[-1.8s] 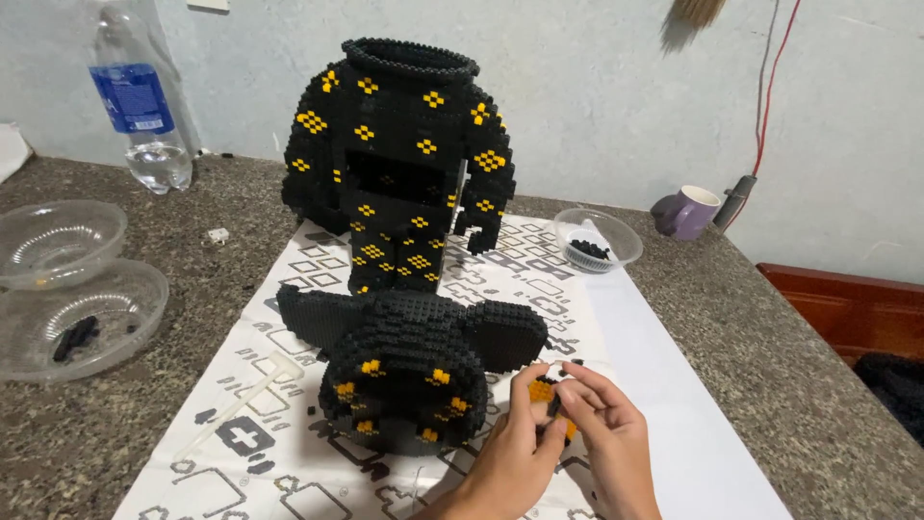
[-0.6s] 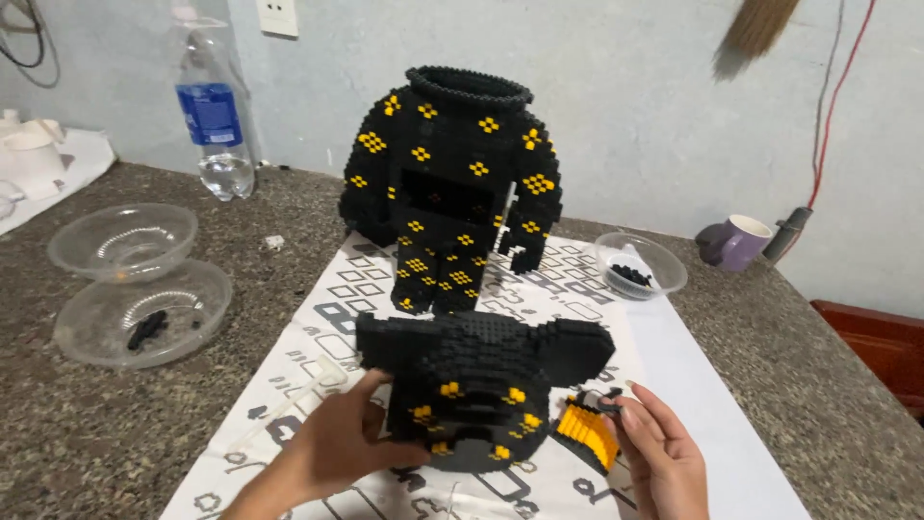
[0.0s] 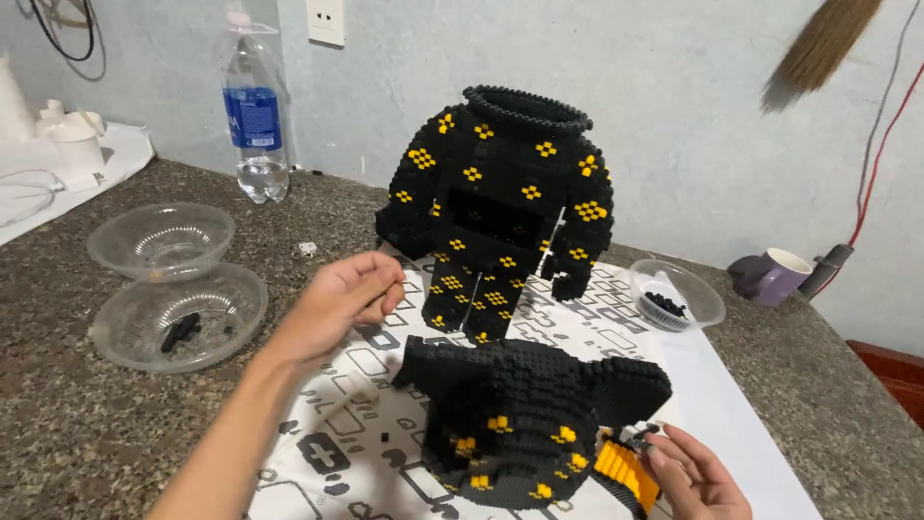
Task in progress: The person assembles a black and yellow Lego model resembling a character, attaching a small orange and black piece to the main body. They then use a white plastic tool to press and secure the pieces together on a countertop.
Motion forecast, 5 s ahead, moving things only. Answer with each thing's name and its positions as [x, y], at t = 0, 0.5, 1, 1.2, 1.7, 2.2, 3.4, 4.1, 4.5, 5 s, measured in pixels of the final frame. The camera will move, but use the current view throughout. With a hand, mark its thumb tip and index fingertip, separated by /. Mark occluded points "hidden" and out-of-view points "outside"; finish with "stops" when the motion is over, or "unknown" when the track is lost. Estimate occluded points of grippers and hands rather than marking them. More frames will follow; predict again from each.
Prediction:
tiny black Lego brick: [399, 280] [420, 301] [434, 323] [430, 328] [439, 336] [439, 342] [431, 351] [435, 351] [435, 349] [444, 376]
left hand: [397, 273]/[407, 283] [415, 303]/[434, 284] [427, 328]/[437, 326] [425, 332]/[436, 326] [437, 346]/[446, 334] [436, 350]/[444, 337] [424, 356]/[425, 345] [427, 354]/[429, 347] [427, 354]/[433, 348] [443, 392]/[440, 371]

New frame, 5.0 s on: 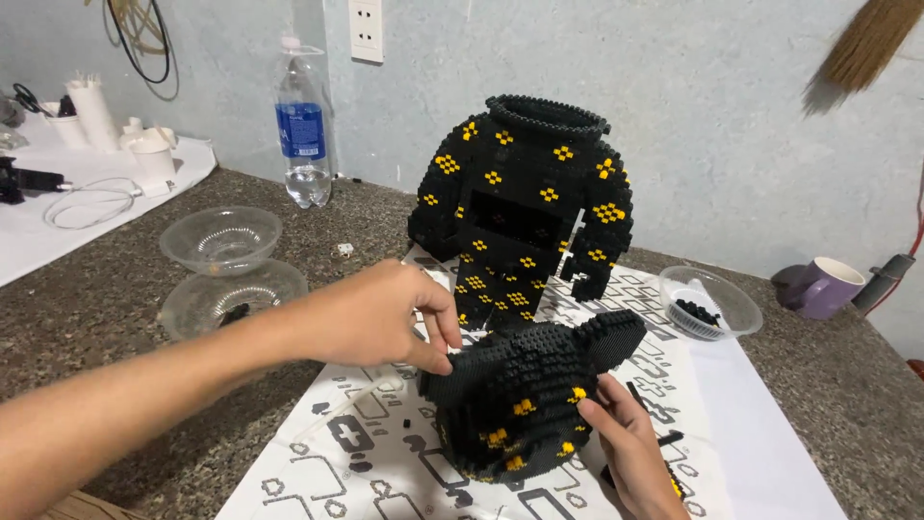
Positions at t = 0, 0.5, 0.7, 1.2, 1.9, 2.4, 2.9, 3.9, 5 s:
black and yellow Lego head with ears: [517, 402] [515, 400] [515, 399] [516, 399] [521, 406] [518, 413] [521, 418] stops
tiny black Lego brick: [452, 358] [453, 365] [451, 364] [451, 363] [444, 358] [440, 354] [434, 358] [432, 370] [417, 378]
left hand: [451, 373]/[449, 354] [448, 374]/[453, 363] [449, 373]/[453, 363] [446, 369]/[444, 368] [435, 361]/[443, 363] [432, 359]/[438, 355] [431, 369]/[437, 361] [426, 373]/[439, 371] [407, 379]/[414, 378]
right hand: [582, 399]/[586, 380] [583, 395]/[592, 374] [581, 395]/[581, 369] [582, 399]/[584, 369] [545, 447]/[564, 389] [544, 462]/[561, 421] [538, 469]/[568, 420] [539, 483]/[563, 427] [542, 474]/[570, 431]

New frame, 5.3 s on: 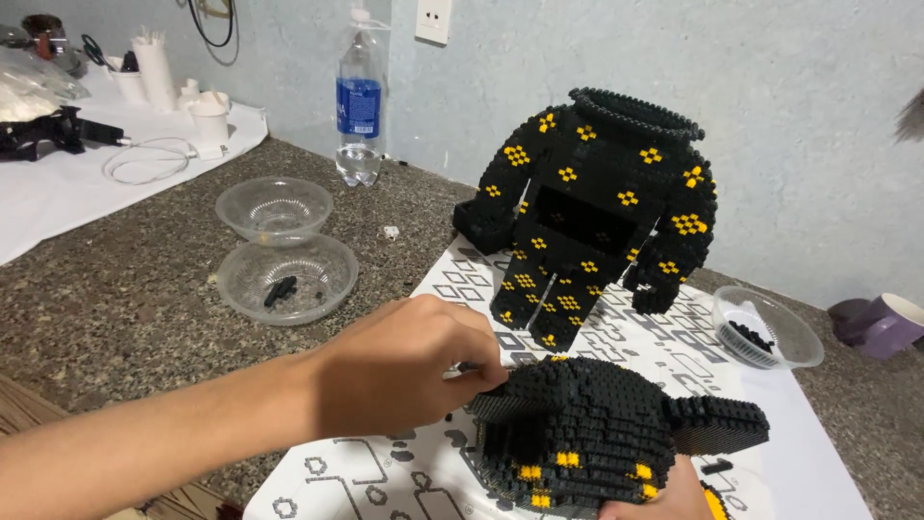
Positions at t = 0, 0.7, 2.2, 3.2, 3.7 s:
tiny black Lego brick: [502, 383] hidden [517, 357] [512, 378] [514, 379]
left hand: [484, 381]/[483, 393] [490, 373]/[490, 387] [498, 347]/[503, 364] [508, 377]/[510, 375] [497, 373]/[500, 386]
right hand: [595, 502]/[607, 462] [595, 506]/[610, 457] [593, 478]/[626, 442] [587, 494]/[620, 449] [593, 491]/[644, 458]

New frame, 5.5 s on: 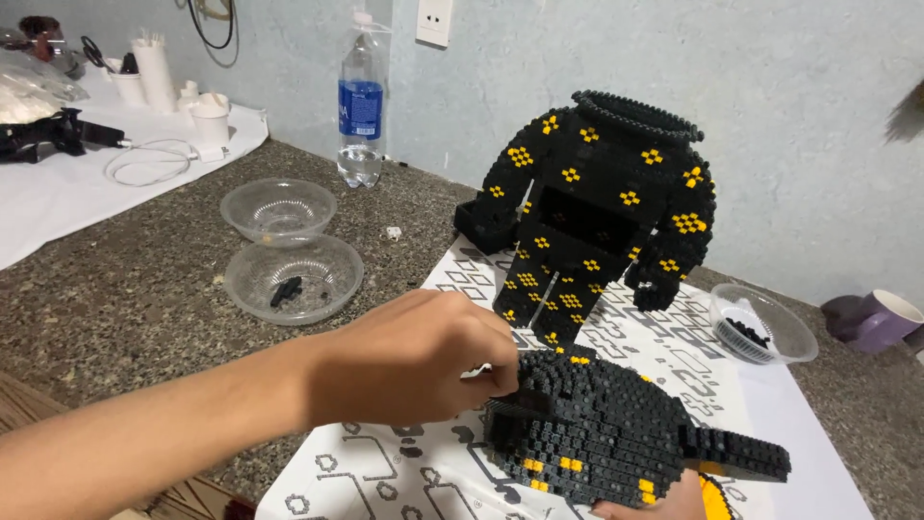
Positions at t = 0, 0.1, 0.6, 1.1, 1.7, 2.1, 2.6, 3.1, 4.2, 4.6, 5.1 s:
tiny black Lego brick: hidden hidden hidden hidden hidden hidden hidden [521, 348] [516, 382] hidden hidden
left hand: [488, 383]/[479, 400] [489, 380]/[481, 394] [488, 363]/[475, 392] [495, 367]/[496, 381] [484, 344]/[485, 371] [479, 336]/[492, 349] [483, 325]/[501, 340] [518, 353]/[511, 351] [502, 375]/[509, 386] [495, 362]/[506, 371] [501, 355]/[509, 365]
right hand: [593, 506]/[618, 471] [591, 506]/[613, 470] [591, 490]/[658, 476] [587, 483]/[652, 469] [583, 479]/[645, 476] [586, 470]/[644, 459] [590, 464]/[641, 455] [593, 487]/[631, 443] [592, 489]/[652, 479] [584, 484]/[648, 460] [590, 474]/[650, 469]

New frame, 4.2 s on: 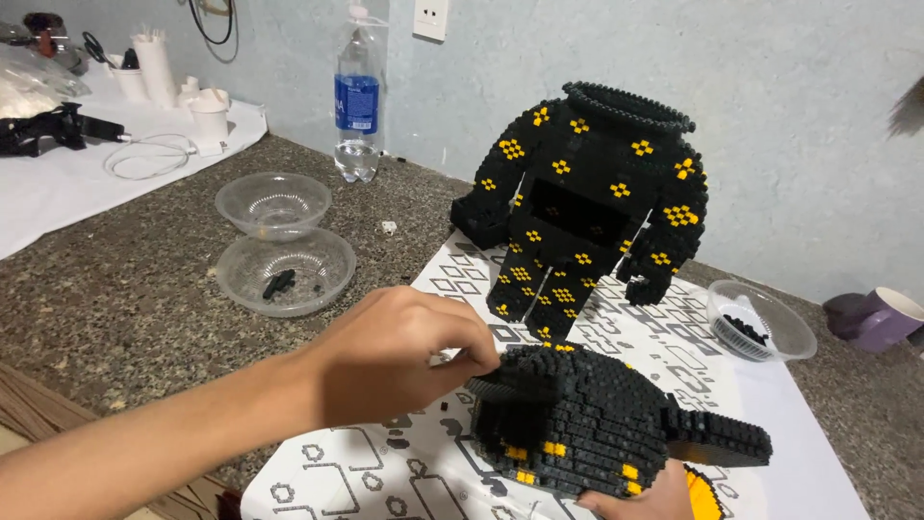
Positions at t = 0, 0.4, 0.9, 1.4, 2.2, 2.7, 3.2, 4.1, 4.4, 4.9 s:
tiny black Lego brick: [491, 371] hidden hidden hidden hidden hidden hidden [502, 336] [502, 338] hidden
left hand: [478, 365]/[483, 375] [472, 352]/[483, 361] [479, 345]/[487, 355] [469, 329]/[489, 351] [470, 343]/[475, 353] [441, 330]/[466, 344] [492, 330]/[492, 337] [496, 334]/[501, 336] [494, 336]/[500, 338] [470, 324]/[487, 337]
right hand: [582, 486]/[643, 478] [572, 480]/[638, 458] [579, 471]/[641, 467] [578, 474]/[644, 459] [578, 475]/[638, 466] [576, 472]/[637, 462] [579, 454]/[657, 445] [578, 462]/[633, 464] stops

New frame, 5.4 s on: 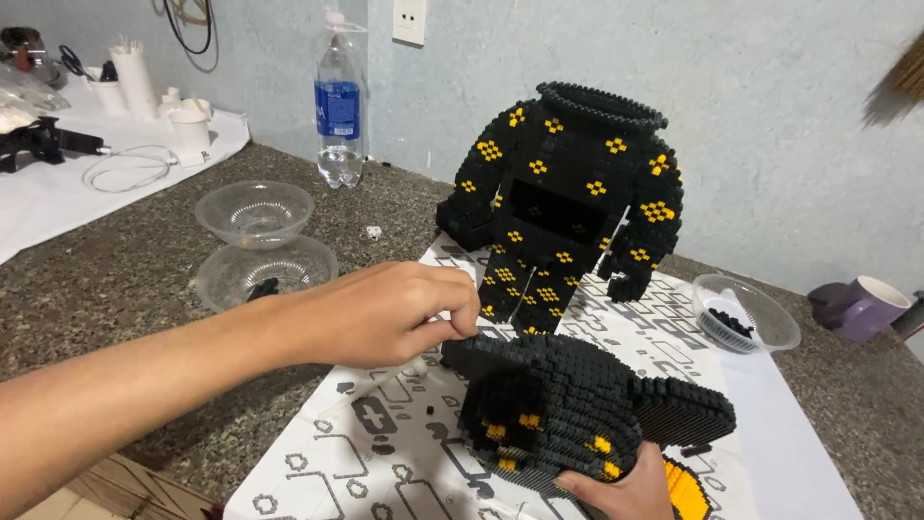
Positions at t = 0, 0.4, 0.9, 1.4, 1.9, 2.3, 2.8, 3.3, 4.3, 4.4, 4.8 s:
left hand: [457, 330]/[454, 339] [462, 330]/[455, 344] [458, 330]/[454, 343] [431, 321]/[456, 339] [461, 338]/[458, 347] [462, 333]/[456, 345] [465, 318]/[468, 328] [470, 326]/[474, 326] [473, 340]/[477, 343] [473, 342]/[481, 337] [477, 340]/[488, 341]
right hand: [562, 459]/[618, 456] [561, 461]/[618, 450] [560, 467]/[618, 449] [560, 460]/[619, 450] [557, 466]/[617, 460] [558, 469]/[621, 451] [565, 445]/[624, 436] [570, 443]/[597, 409] [578, 442]/[598, 391] [586, 440]/[600, 395] [575, 461]/[608, 420]

